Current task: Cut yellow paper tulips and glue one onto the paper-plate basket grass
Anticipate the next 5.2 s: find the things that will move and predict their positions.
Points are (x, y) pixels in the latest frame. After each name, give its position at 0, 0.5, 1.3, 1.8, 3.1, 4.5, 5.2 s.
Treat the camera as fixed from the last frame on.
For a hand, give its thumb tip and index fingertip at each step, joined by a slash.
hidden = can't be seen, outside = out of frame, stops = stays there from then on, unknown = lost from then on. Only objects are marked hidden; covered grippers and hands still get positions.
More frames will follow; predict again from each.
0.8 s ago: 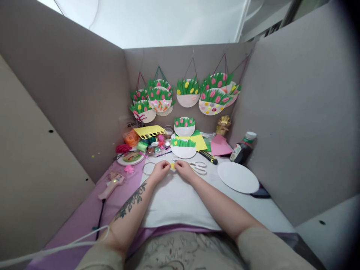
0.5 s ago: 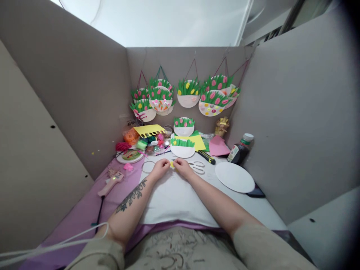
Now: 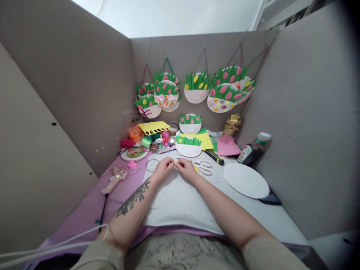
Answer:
small yellow paper tulip: (175, 164) (177, 171) (194, 155) (180, 160) (178, 164) stops
left hand: (174, 162)/(175, 165) (161, 160)/(162, 161) (119, 177)/(112, 173) (178, 161)/(178, 161) (176, 163)/(177, 165) (175, 164)/(177, 165) (176, 163)/(175, 168)
right hand: (177, 163)/(178, 166) (177, 174)/(179, 175) (195, 154)/(198, 153) (183, 160)/(183, 159) (178, 165)/(179, 169) stops

